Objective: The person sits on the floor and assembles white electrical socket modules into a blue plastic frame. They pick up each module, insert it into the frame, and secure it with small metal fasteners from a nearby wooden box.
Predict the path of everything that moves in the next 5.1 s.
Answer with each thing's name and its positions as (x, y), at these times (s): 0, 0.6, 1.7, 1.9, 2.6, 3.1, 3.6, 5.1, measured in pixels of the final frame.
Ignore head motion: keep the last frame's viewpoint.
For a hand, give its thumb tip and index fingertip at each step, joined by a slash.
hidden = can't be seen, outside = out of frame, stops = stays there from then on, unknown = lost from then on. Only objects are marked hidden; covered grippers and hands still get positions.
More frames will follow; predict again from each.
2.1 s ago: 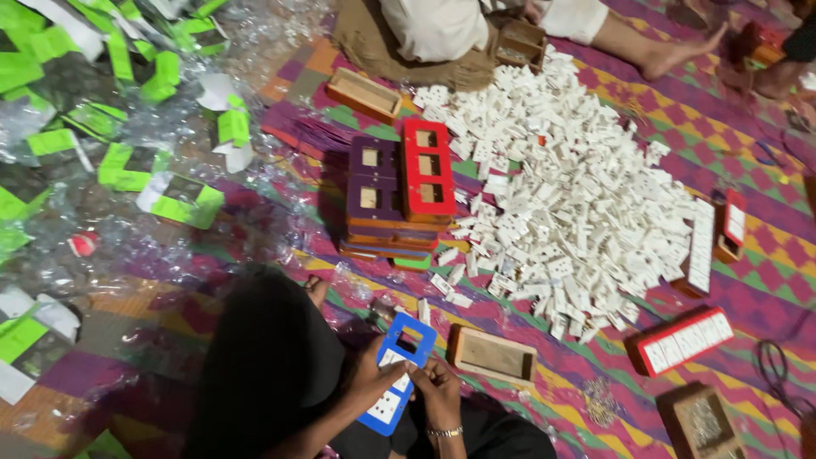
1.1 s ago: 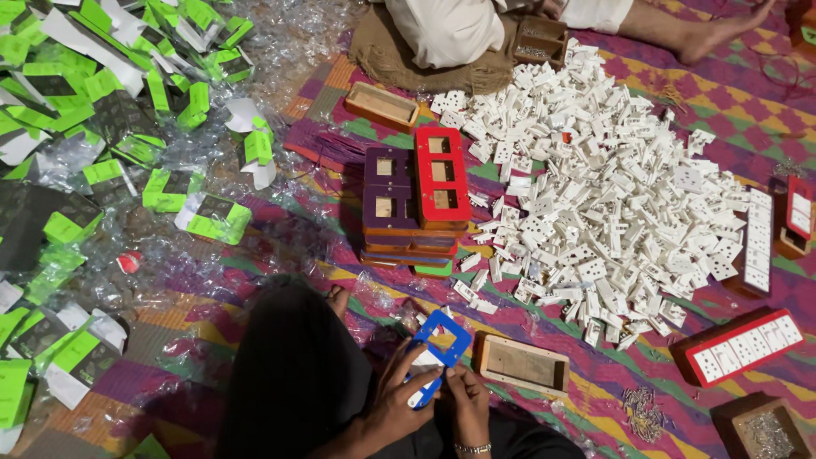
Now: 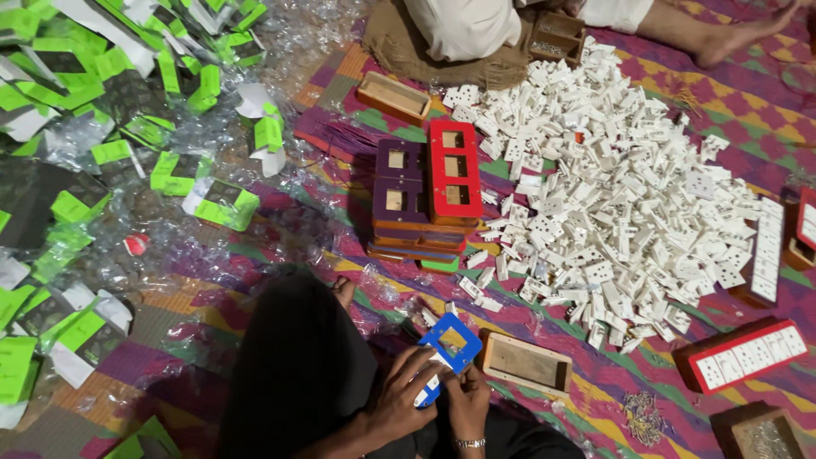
blue plastic socket frame: (437, 360) (435, 359) (433, 364) (427, 371) (424, 371) (424, 372) (424, 374) (438, 349)
left hand: (430, 401)/(437, 366) (429, 399)/(434, 366) (437, 384)/(420, 332) (435, 378)/(431, 351) (432, 369)/(436, 355) (433, 371)/(432, 362) (435, 371)/(430, 363) (443, 353)/(445, 340)
right hand: (445, 371)/(445, 365) (441, 366)/(441, 362) (443, 368)/(444, 360) (442, 368)/(442, 369) (448, 369)/(455, 362) (443, 371)/(446, 373) (443, 374)/(447, 373) (468, 378)/(473, 368)

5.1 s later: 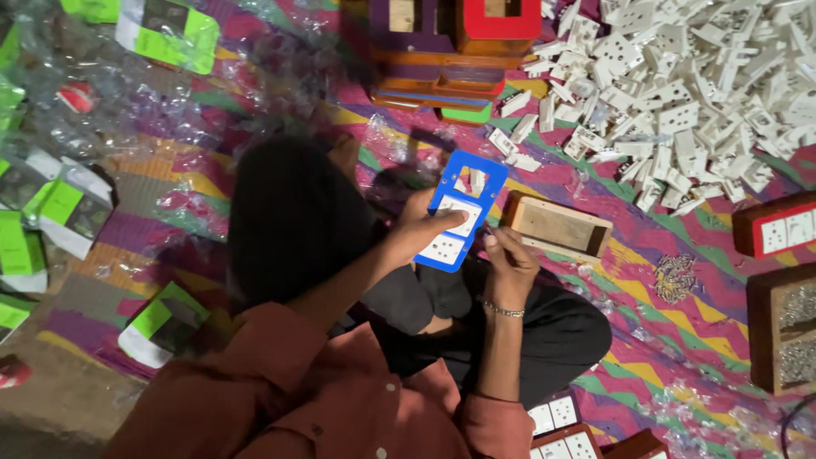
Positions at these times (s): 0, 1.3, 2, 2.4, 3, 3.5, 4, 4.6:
blue plastic socket frame: (459, 212) (465, 229) (462, 226) (454, 225) (437, 221) (443, 228) (455, 228) (447, 228)
left hand: (465, 217)/(467, 202) (468, 236)/(469, 222) (468, 233)/(470, 214) (465, 224)/(466, 210) (455, 223)/(456, 205) (458, 220)/(459, 202) stops
right hand: (490, 240)/(497, 229) (475, 238)/(485, 225) (476, 233)/(481, 223) (473, 231)/(478, 221) (474, 232)/(467, 223) (474, 225)/(465, 222) (470, 230)/(469, 222) (464, 227)/(466, 231)

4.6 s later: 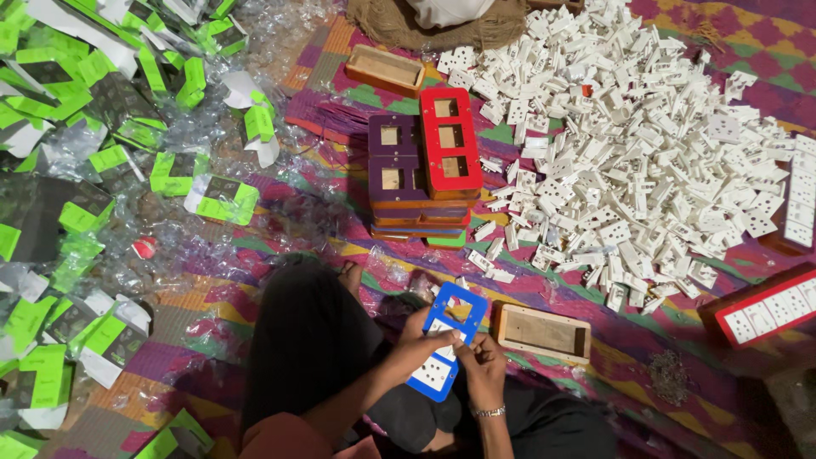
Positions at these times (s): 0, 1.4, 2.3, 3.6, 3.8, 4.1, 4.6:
blue plastic socket frame: (444, 342) (451, 341) (469, 335) (461, 330) (460, 329) (457, 327) (442, 332)
right hand: (459, 341)/(462, 345) (464, 339)/(465, 343) (480, 347)/(473, 351) (471, 339)/(465, 347) (469, 341)/(467, 347) (468, 341)/(468, 339) (475, 342)/(477, 344)

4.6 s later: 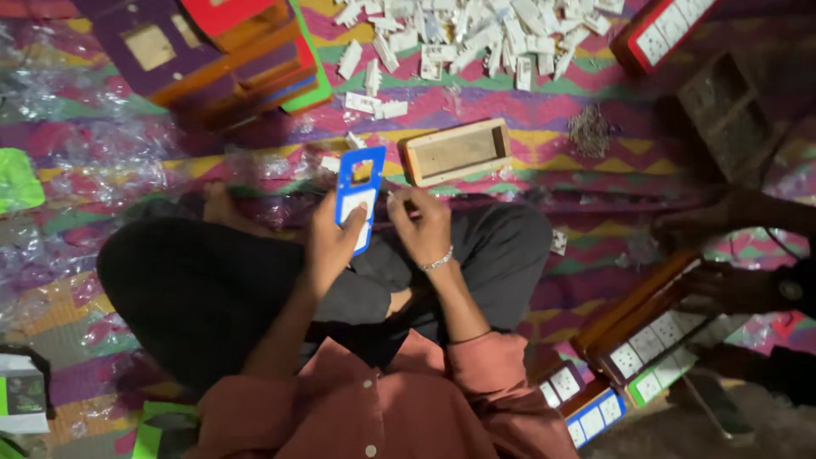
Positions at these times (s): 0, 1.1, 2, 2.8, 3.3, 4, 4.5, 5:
blue plastic socket frame: (358, 201) (338, 212) (348, 206) (368, 199) (370, 200) (370, 201) (368, 193) (352, 197)
left hand: (361, 208)/(358, 195) (344, 216)/(338, 203) (359, 202)/(351, 195) (373, 196)/(372, 190) (379, 198)/(375, 190) (377, 199)/(372, 187) (381, 200)/(337, 166) (372, 223)/(359, 190)
right hand: (394, 197)/(398, 197) (599, 144)/(602, 136) (592, 138)/(598, 139) (398, 205)/(399, 198) (385, 203)/(394, 193) (387, 203)/(387, 195) (416, 183)/(397, 182) (541, 152)/(539, 145)

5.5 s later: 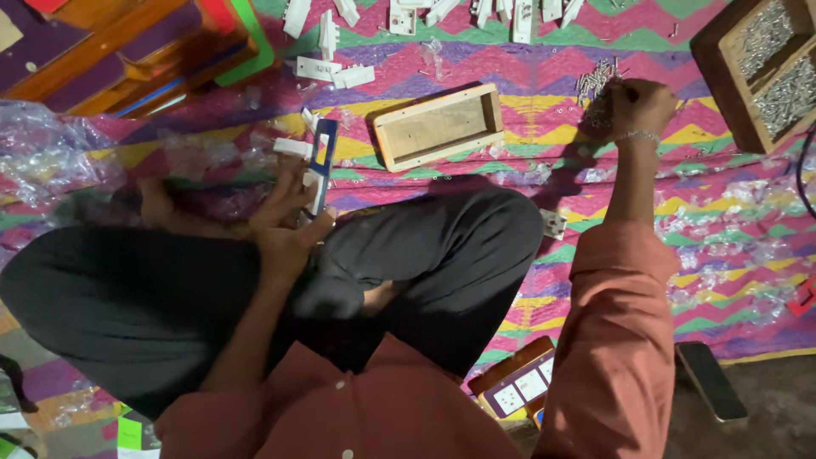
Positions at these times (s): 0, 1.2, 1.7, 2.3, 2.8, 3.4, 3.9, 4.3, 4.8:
blue plastic socket frame: (319, 179) (347, 181) (355, 181) (356, 176) (365, 180) (364, 174) (347, 177) (353, 176) (346, 187)
left hand: (332, 211)/(319, 183) (345, 183)/(357, 163) (356, 183)/(364, 165) (354, 183)/(357, 160) (359, 186)/(365, 166) (360, 180)/(361, 163) (340, 172)/(344, 164) (346, 181)/(349, 159) (367, 213)/(342, 160)
right hand: (618, 85)/(625, 78) (363, 172)/(364, 165) (362, 173)/(363, 169) (370, 154)/(372, 146) (386, 150)/(379, 149) (372, 147)/(373, 138) (353, 157)/(356, 140) (356, 152)/(359, 140) outside

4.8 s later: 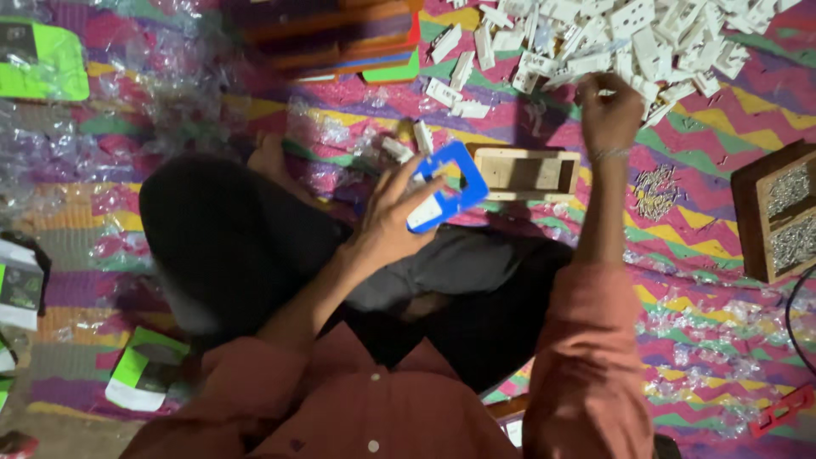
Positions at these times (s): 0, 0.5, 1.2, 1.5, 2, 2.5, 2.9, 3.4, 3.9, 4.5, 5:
blue plastic socket frame: (427, 198) (440, 215) (423, 193) (420, 189) (415, 188) (414, 194) (414, 204) (414, 208) (419, 208) (428, 203) (432, 201)
white socket module: hidden hidden (463, 168) (467, 165) (445, 168) (442, 178) (445, 190) (444, 195) (446, 195) (457, 192) (461, 188)
left hand: (432, 227)/(439, 174) (439, 241)/(440, 179) (435, 222)/(431, 163) (435, 218)/(440, 163) (425, 217)/(446, 173) (417, 216)/(439, 188) (415, 230)/(438, 196) (413, 233)/(436, 200) (419, 227)/(437, 194) (430, 228)/(447, 192) (435, 227)/(453, 191)
right hand: (588, 76)/(588, 75) (618, 7)/outside (474, 176)/(476, 190) (471, 178)/(471, 202) (453, 187)/(453, 201) (453, 189)/(463, 200) (630, 197)/(635, 200) (652, 188)/(656, 187) (653, 175)/(659, 173) (582, 175)/(582, 174) (481, 186)/(485, 184)

